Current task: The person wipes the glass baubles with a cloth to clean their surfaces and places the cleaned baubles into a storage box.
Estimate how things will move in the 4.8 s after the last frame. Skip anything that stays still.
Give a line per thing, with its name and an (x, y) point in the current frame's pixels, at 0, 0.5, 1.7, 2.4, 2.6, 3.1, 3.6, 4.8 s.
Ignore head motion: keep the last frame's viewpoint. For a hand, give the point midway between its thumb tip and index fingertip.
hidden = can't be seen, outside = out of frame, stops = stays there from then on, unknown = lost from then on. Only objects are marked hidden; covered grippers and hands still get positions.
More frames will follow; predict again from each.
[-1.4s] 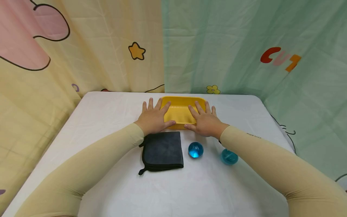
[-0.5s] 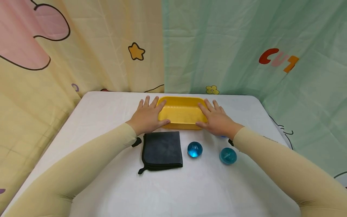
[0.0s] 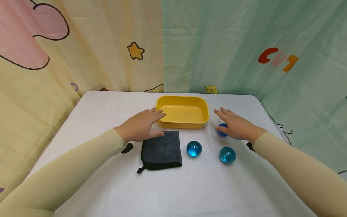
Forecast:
dark gray cloth: (162, 151) (162, 151) (162, 151) (169, 151) (170, 151) (168, 147) (156, 135) (170, 134)
dark blue glass ball: (222, 130) (222, 130) (222, 130) (222, 130) (224, 129) (223, 129) (221, 126) (183, 124)
left hand: (163, 125) (164, 143) (169, 156) (170, 156) (170, 154) (168, 150) (162, 133) (173, 121)
right hand: (214, 121) (222, 129) (222, 130) (222, 130) (222, 130) (221, 131) (218, 128) (181, 126)

